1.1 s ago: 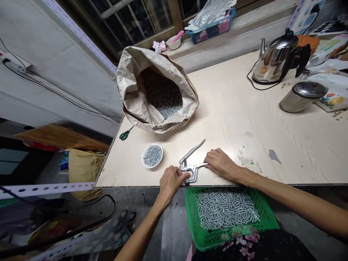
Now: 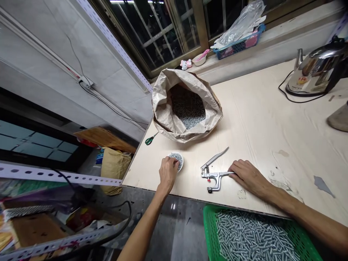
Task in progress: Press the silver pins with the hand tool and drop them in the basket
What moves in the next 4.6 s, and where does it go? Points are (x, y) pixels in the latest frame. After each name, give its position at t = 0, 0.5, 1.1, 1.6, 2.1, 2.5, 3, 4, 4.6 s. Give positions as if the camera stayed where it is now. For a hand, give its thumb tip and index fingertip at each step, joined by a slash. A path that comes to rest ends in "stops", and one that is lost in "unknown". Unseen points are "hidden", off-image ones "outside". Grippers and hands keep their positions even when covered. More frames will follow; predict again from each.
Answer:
silver hand press pliers: (217, 175) (217, 175) (217, 175) (216, 175) (217, 174) (217, 174) (215, 176) (217, 183) (218, 182)
silver pin: hidden hidden hidden hidden hidden hidden (206, 182) (209, 190) (210, 190)
left hand: (177, 161)/(177, 162) (177, 163)/(178, 163) (176, 162)/(178, 162) (177, 161)/(180, 161) (196, 178)/(198, 178) (196, 178)/(198, 181) (208, 181)/(206, 182) (213, 192)/(206, 196) (214, 191)/(208, 197)
right hand: (230, 173)/(231, 174) (230, 172)/(231, 174) (230, 173)/(231, 174) (230, 172)/(231, 174) (229, 172)/(231, 173) (229, 172)/(231, 173) (230, 172)/(231, 177) (230, 177)/(233, 181) (230, 190)/(220, 161)

